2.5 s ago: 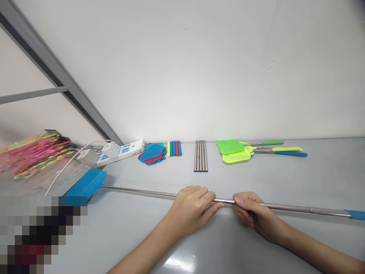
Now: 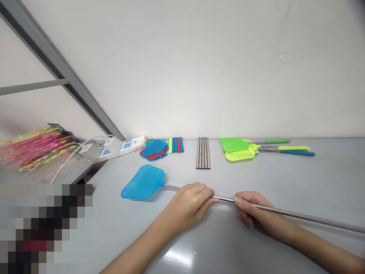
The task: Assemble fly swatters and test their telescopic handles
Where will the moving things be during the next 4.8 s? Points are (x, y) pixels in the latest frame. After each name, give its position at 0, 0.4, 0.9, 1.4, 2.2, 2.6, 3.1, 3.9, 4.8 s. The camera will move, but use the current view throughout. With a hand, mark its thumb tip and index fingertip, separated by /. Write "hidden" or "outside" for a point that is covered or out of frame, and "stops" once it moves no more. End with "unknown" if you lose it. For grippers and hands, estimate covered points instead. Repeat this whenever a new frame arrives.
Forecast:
blue fly swatter with telescopic metal handle: (234, 201) (234, 193) (233, 199) (236, 206) (237, 209) (238, 210) (235, 209) (236, 196) (239, 200)
left hand: (217, 201)/(212, 202) (202, 187)/(187, 192) (207, 197)/(189, 200) (218, 203)/(199, 209) (224, 207)/(209, 214) (226, 208)/(211, 215) (224, 209)/(210, 211) (205, 194)/(191, 201) (206, 198)/(194, 205)
right hand: (235, 199)/(249, 220) (237, 193)/(242, 211) (238, 194)/(243, 223) (241, 200)/(243, 237) (239, 201)/(241, 244) (240, 199)/(239, 243) (235, 205)/(238, 235) (248, 191)/(245, 215) (245, 189)/(242, 216)

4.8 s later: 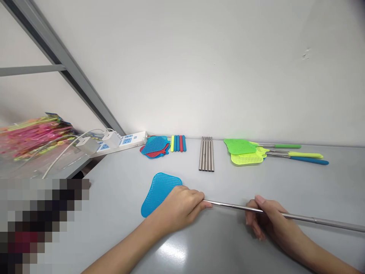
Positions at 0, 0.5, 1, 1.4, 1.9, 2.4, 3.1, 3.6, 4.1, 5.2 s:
blue fly swatter with telescopic metal handle: (246, 209) (246, 210) (252, 218) (251, 216) (250, 212) (249, 207) (254, 205) (255, 205) (257, 205) (266, 200)
left hand: (209, 203)/(195, 210) (212, 207)/(199, 213) (222, 217)/(209, 222) (223, 216)/(209, 222) (213, 212)/(230, 205) (208, 197)/(210, 187) (177, 160)/(176, 156) (173, 159)/(172, 158) (174, 158)/(171, 162) (186, 170)/(180, 168)
right hand: (254, 197)/(249, 226) (253, 197)/(250, 230) (250, 202)/(245, 239) (247, 203)/(244, 237) (246, 200)/(245, 229) (247, 196)/(246, 225) (248, 194)/(245, 220) (249, 193)/(245, 219) (251, 192)/(246, 218) (255, 187)/(256, 215)

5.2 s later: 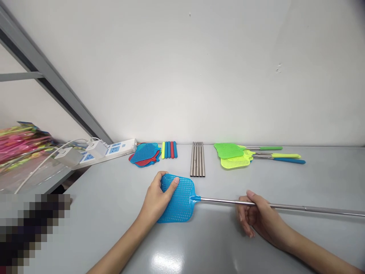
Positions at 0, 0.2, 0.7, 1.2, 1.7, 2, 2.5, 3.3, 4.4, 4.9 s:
blue fly swatter with telescopic metal handle: (254, 204) (257, 204) (259, 201) (262, 202) (262, 200) (261, 201) (254, 182) (249, 198) (245, 192) (244, 191)
left hand: (178, 178)/(171, 177) (179, 180)/(172, 178) (179, 182)/(171, 180) (180, 186)/(172, 183) (181, 188)/(174, 186) (181, 187)/(173, 186) (174, 182)/(167, 181) (172, 176)/(173, 179) (168, 169)/(167, 173) (166, 169)/(165, 172)
right hand: (244, 191)/(245, 220) (243, 190)/(244, 219) (240, 188)/(241, 215) (234, 189)/(240, 219) (229, 189)/(235, 219) (225, 189)/(231, 218) (213, 180)/(220, 204) (212, 188)/(222, 211) (221, 182)/(235, 201) (227, 177)/(236, 196)

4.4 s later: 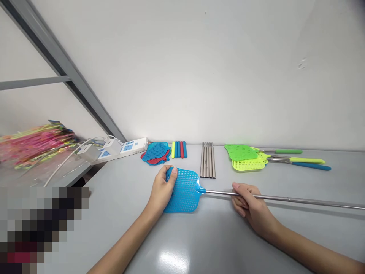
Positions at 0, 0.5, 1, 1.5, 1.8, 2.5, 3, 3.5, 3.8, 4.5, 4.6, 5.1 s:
blue fly swatter with telescopic metal handle: (259, 196) (258, 195) (259, 196) (260, 197) (259, 195) (265, 194) (267, 193) (266, 194) (265, 194) (264, 195) (264, 194) (267, 194)
right hand: (233, 185)/(248, 206) (239, 179)/(249, 200) (235, 180)/(244, 202) (234, 181)/(243, 203) (235, 181)/(243, 204) (234, 179)/(240, 199) stops

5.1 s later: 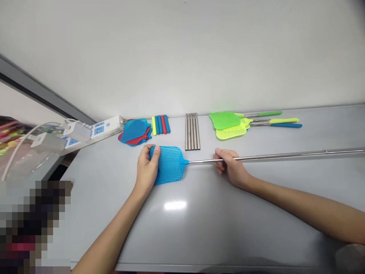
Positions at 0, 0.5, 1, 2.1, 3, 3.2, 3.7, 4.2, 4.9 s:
blue fly swatter with telescopic metal handle: (244, 158) (245, 158) (245, 158) (252, 157) (255, 158) (256, 158) (257, 166) (251, 166) (251, 168)
left hand: (159, 148)/(160, 150) (160, 148)/(160, 150) (160, 148)/(160, 150) (161, 157)/(160, 157) (165, 160)/(163, 159) (165, 161)/(163, 160) (169, 159)/(168, 159) (168, 154)/(169, 155) (170, 152)/(170, 153)
right hand: (216, 150)/(222, 165) (216, 150)/(222, 165) (215, 150)/(222, 165) (218, 152)/(227, 167) (216, 155)/(223, 175) (216, 155)/(223, 175) (205, 164)/(217, 183) (202, 167)/(211, 181) (199, 169)/(209, 181)

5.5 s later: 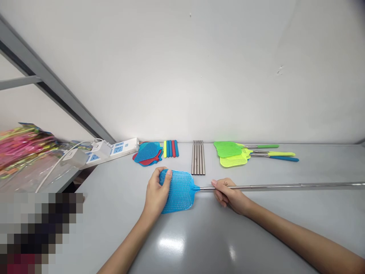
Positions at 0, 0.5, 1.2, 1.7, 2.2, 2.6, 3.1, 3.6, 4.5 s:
blue fly swatter with telescopic metal handle: (254, 186) (252, 191) (256, 199) (253, 192) (237, 183) stops
left hand: (170, 171)/(169, 172) (172, 172)/(169, 174) (176, 174)/(174, 177) (173, 172)/(172, 174) (158, 164)/(159, 171) (157, 165)/(158, 172) (159, 165)/(160, 171) (160, 166)/(161, 171) (154, 165)/(152, 164)
right hand: (213, 183)/(222, 203) (210, 190)/(220, 203) (211, 198)/(222, 207) (214, 190)/(223, 204) (234, 172)/(244, 192) (231, 171)/(238, 191) (233, 171)/(237, 190) (233, 171)/(236, 190) (231, 171)/(234, 188)

